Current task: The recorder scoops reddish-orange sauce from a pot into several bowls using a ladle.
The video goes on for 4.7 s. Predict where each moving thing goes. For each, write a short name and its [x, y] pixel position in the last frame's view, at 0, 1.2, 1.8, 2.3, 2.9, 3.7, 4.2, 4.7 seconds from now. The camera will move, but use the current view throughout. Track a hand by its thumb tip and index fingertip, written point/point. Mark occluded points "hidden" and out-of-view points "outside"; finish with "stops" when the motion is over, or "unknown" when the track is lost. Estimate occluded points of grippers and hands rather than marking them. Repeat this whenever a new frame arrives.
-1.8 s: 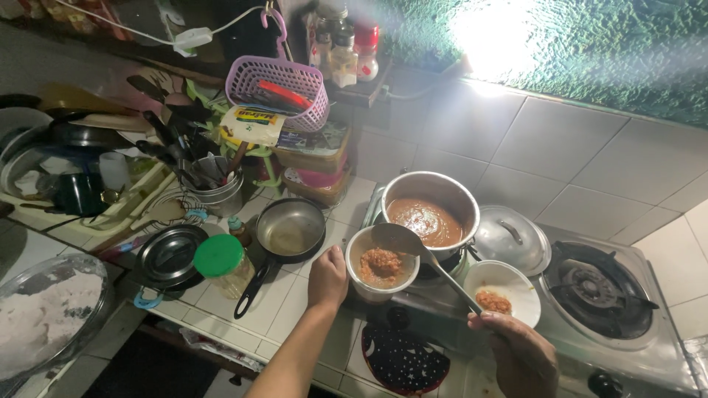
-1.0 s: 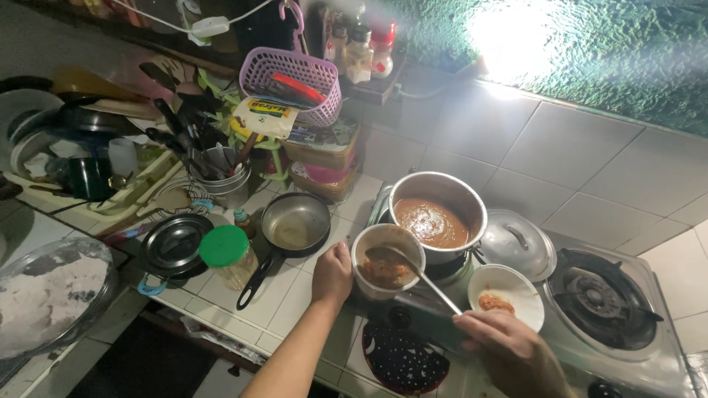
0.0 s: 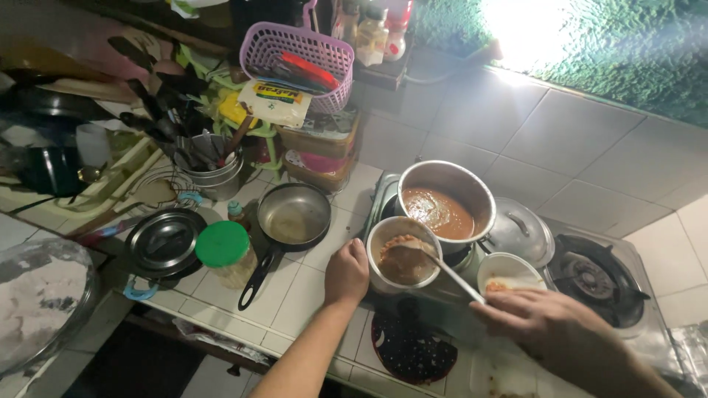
long-handled metal ladle: [436, 262] [447, 262] [436, 271] [449, 279] [596, 283] [589, 313] [525, 218] [466, 191]
right hand: [506, 326]/[476, 311] [484, 346]/[480, 323] [458, 332]/[455, 315] [508, 291]/[495, 283] [653, 339]/[633, 329] [656, 370]/[645, 362] [553, 274]/[563, 251] [473, 205]/[467, 205]

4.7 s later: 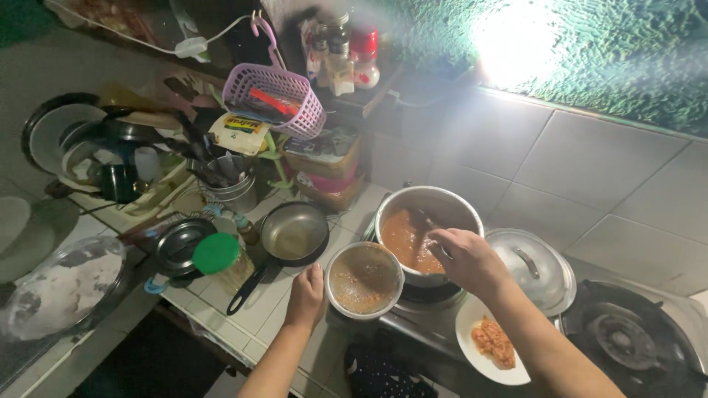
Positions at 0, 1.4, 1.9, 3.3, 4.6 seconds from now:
long-handled metal ladle: [427, 227] [464, 251] [451, 254] [461, 243] [419, 302]
left hand: [315, 264]/[321, 279] [320, 255]/[320, 276] stops
right hand: [432, 243]/[430, 242] [478, 244]/[476, 252] [497, 270]/[488, 266] [531, 240]/[508, 243] [470, 389]/[475, 375]

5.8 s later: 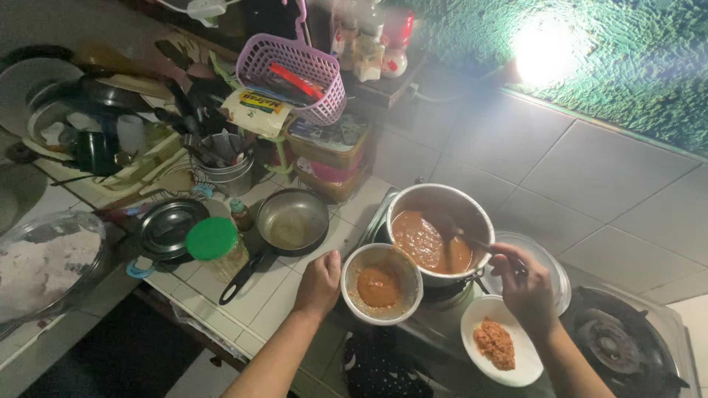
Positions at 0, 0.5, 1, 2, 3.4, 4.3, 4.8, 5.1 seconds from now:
long-handled metal ladle: [473, 241] [488, 258] [468, 276] [442, 311] [492, 253] [428, 295] [441, 308] [491, 267]
right hand: [501, 258]/[492, 249] [538, 255]/[520, 255] [548, 293]/[522, 292] outside/[499, 390] [555, 249]/[532, 251] outside/[476, 377] [504, 350]/[498, 336] [546, 293]/[539, 282]

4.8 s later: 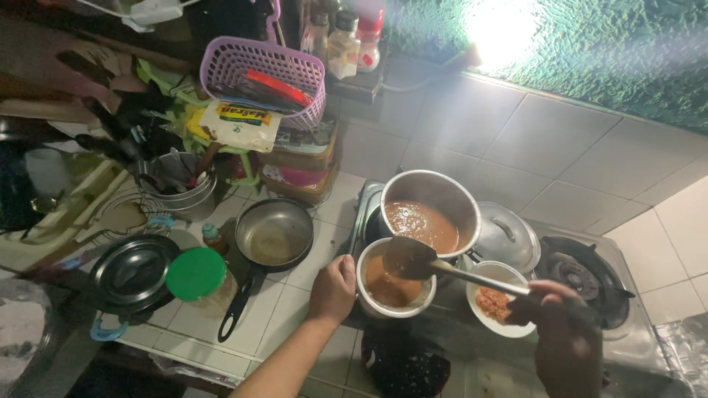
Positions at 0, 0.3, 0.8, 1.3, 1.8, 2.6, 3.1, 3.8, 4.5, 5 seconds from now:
long-handled metal ladle: [476, 279] [505, 232] [479, 227] [496, 212] [500, 243] [448, 308] [447, 305] [461, 300] [450, 294] [467, 289]
right hand: [545, 300]/[531, 289] [560, 244]/[548, 236] [507, 221]/[493, 223] [548, 196]/[530, 201] [560, 246]/[545, 245] [486, 389]/[480, 362] outside/[482, 344] [524, 335]/[507, 339] [514, 352]/[495, 336] [545, 356]/[530, 338]

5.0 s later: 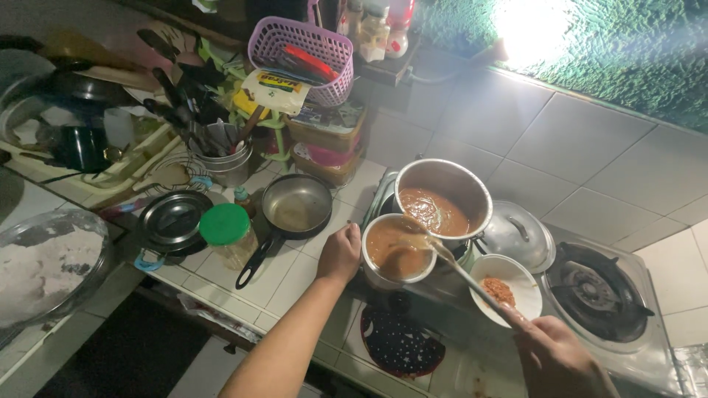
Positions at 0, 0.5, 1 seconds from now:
long-handled metal ladle: [456, 268] [440, 268] [451, 281]
right hand: [521, 337]/[509, 320] [488, 312]/[483, 308] [512, 327]/[497, 326]

